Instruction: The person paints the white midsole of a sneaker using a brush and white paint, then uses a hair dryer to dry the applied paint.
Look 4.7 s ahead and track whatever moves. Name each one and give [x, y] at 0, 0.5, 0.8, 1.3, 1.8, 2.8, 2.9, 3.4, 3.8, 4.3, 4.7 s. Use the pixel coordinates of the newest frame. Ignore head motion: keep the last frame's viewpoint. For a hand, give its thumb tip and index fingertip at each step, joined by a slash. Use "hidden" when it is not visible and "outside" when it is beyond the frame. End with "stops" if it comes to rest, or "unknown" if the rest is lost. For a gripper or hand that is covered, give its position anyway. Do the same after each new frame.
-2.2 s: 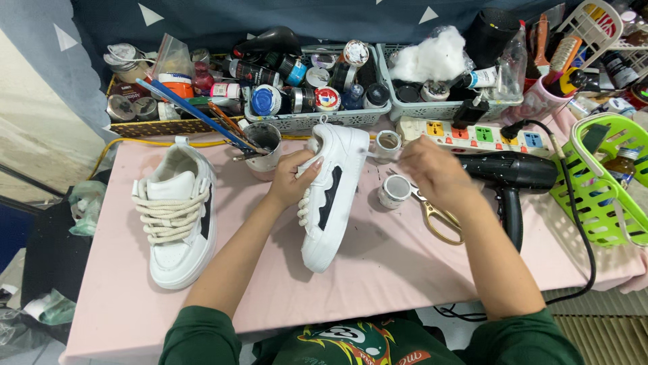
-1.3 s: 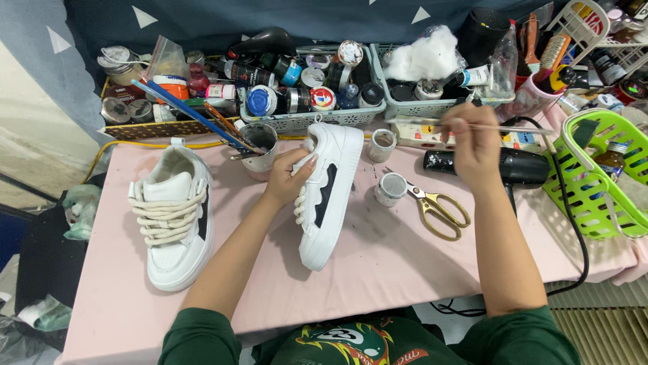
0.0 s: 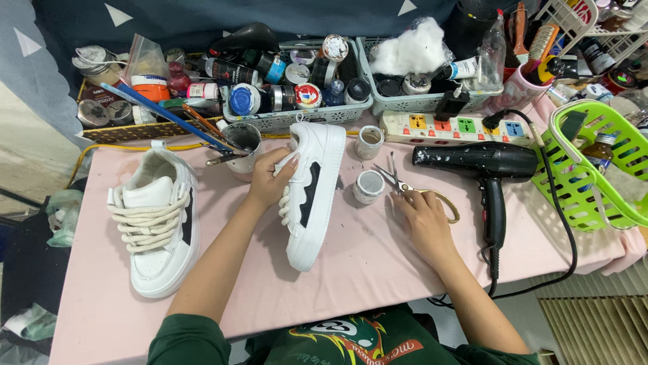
thin clear-handled paintbrush: [394, 174] [373, 197] stops
black hair dryer: [487, 164] [484, 164] [491, 167] [498, 204] [476, 227] hidden hidden hidden hidden hidden hidden
left hand: [296, 160]/[294, 163] [295, 161]/[295, 160] [312, 160]/[306, 160] [312, 146]/[302, 151] [311, 146]/[308, 146] [315, 149]/[313, 146] [316, 151]/[314, 147] [317, 153]/[315, 150] [314, 149]/[312, 147] [308, 149]/[309, 149] [305, 146]/[307, 151]
right hand: [404, 215]/[393, 196] [470, 195]/[507, 187] [482, 199]/[497, 198] [478, 233]/[494, 215] [478, 226]/[493, 203] unknown

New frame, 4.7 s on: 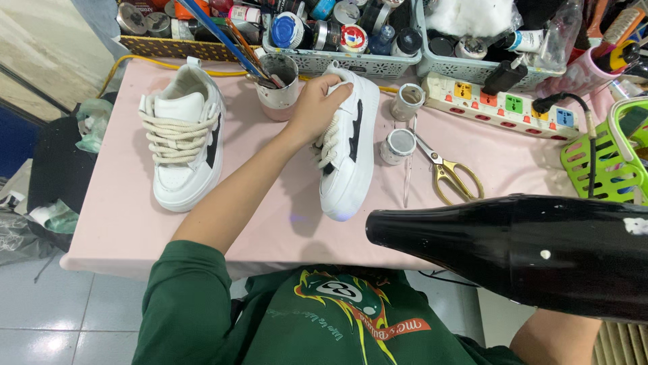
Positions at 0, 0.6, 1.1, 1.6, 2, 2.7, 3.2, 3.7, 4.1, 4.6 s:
white sneaker with black side stripe: [347, 143] [348, 143] [346, 134] [344, 130] [348, 130] stops
black hair dryer: hidden [528, 253] [518, 264] [527, 253] [530, 232] [521, 227] [494, 237] [497, 243] [505, 233] [521, 214]
left hand: [350, 88]/[350, 96] [348, 92]/[346, 102] [332, 83]/[332, 97] [326, 91]/[327, 103] [331, 97]/[327, 112] [334, 100]/[329, 114] [335, 101]/[330, 115] [334, 100]/[328, 114] [335, 102]/[330, 115] [333, 105]/[329, 116]

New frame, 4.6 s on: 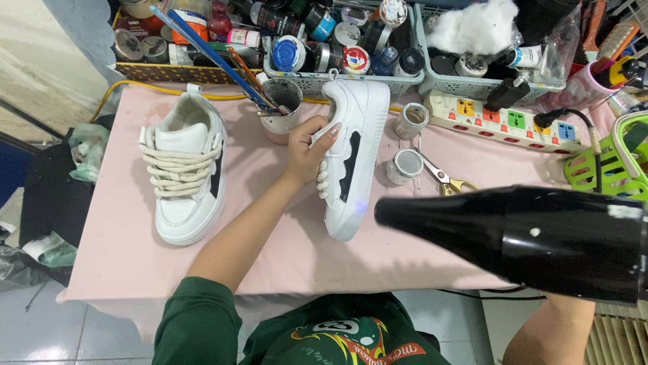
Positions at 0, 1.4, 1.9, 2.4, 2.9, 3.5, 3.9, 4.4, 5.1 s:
white sneaker with black side stripe: [351, 157] [352, 171] [350, 167] [336, 165] [335, 168] [333, 166] [330, 173] [334, 183] [338, 191]
black hair dryer: [529, 238] [551, 181] [534, 213] [517, 249] [544, 264] [540, 231] [553, 204] [571, 140] [536, 165]
left hand: [334, 131]/[330, 141] [336, 136]/[339, 141] [336, 130]/[336, 140] [365, 120]/[361, 115] [353, 125]/[340, 125] [326, 131]/[328, 135] [313, 138]/[312, 145] [310, 144]/[313, 153] [316, 153]/[316, 162]
right hand: [572, 238]/[575, 207] [556, 188]/[578, 173] [528, 220]/[559, 197] [546, 220]/[578, 194] [564, 238]/[593, 211] [540, 233]/[579, 209] [543, 205]/[578, 187] [543, 186]/[574, 184] [471, 178]/[487, 170]

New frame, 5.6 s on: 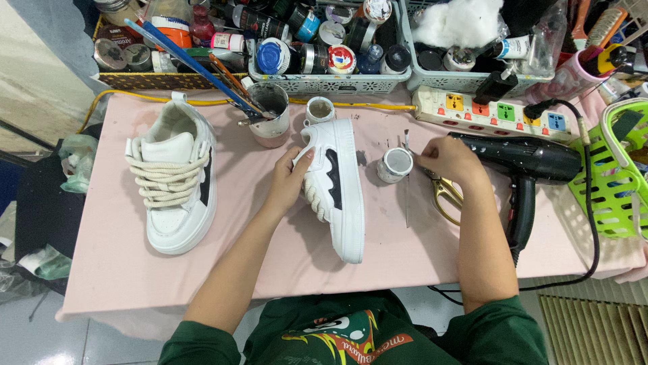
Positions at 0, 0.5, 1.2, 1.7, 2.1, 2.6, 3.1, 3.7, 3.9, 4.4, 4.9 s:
thin clear-handled paintbrush: [407, 179] [422, 163] [511, 131] [444, 146] [458, 130] [431, 93] [483, 82] [449, 70] [467, 67] [423, 84] [463, 76]
small jar of whitish-grey paint: [395, 165] [395, 165] [395, 165] [394, 166] [396, 149] [385, 128] stops
left hand: [311, 154]/[313, 164] [311, 156]/[317, 156] [314, 171]/[317, 168] stops
right hand: [418, 161]/[428, 160] [423, 168]/[427, 165] [484, 179]/[492, 140] [387, 180]/[417, 160] [396, 162]/[417, 146] [389, 133]/[414, 114] [445, 110]/[446, 105] [431, 84]/[439, 90] [459, 74]/[465, 86] [417, 100]/[426, 104] [475, 71]/[480, 83]

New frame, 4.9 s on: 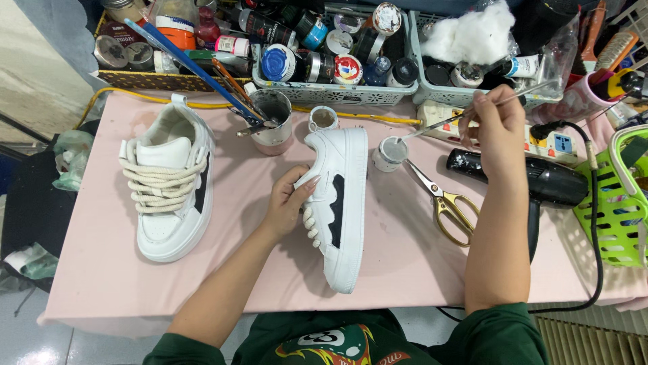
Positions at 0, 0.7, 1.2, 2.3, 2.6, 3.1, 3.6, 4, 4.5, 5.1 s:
thin clear-handled paintbrush: [474, 111] [420, 128] [477, 154] [415, 237] [405, 211] [403, 244] [397, 250] [398, 246] [399, 252] [425, 205]
right hand: [479, 92]/[484, 104] [406, 136]/[410, 136] [476, 142]/[480, 156] [382, 210]/[401, 228] [385, 194]/[401, 203] [379, 213]/[384, 226] [377, 214]/[379, 227] [380, 216]/[396, 237] [376, 220]/[399, 238] [403, 184]/[410, 192]

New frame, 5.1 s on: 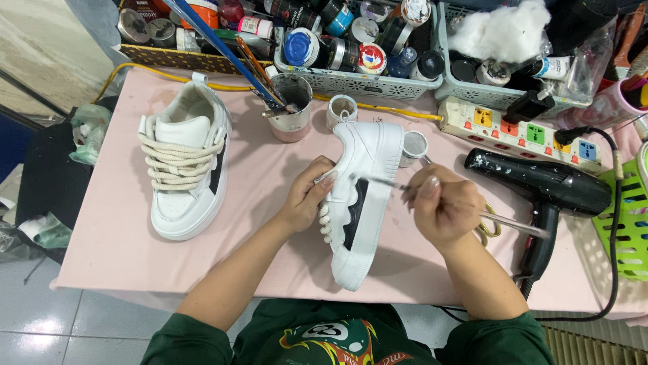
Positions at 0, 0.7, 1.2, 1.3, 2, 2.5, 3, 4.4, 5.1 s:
thin clear-handled paintbrush: [451, 205] [460, 197] [474, 179] [469, 181] [499, 166] [450, 123] [461, 116] [464, 158] [460, 164]
right hand: [429, 182]/[435, 190] [447, 172]/[454, 178] [458, 160]/[466, 169] [454, 160]/[462, 170] [498, 143]/[497, 157] [440, 123]/[451, 125] [458, 96]/[467, 113] [444, 156]/[460, 149] [440, 165]/[453, 157]

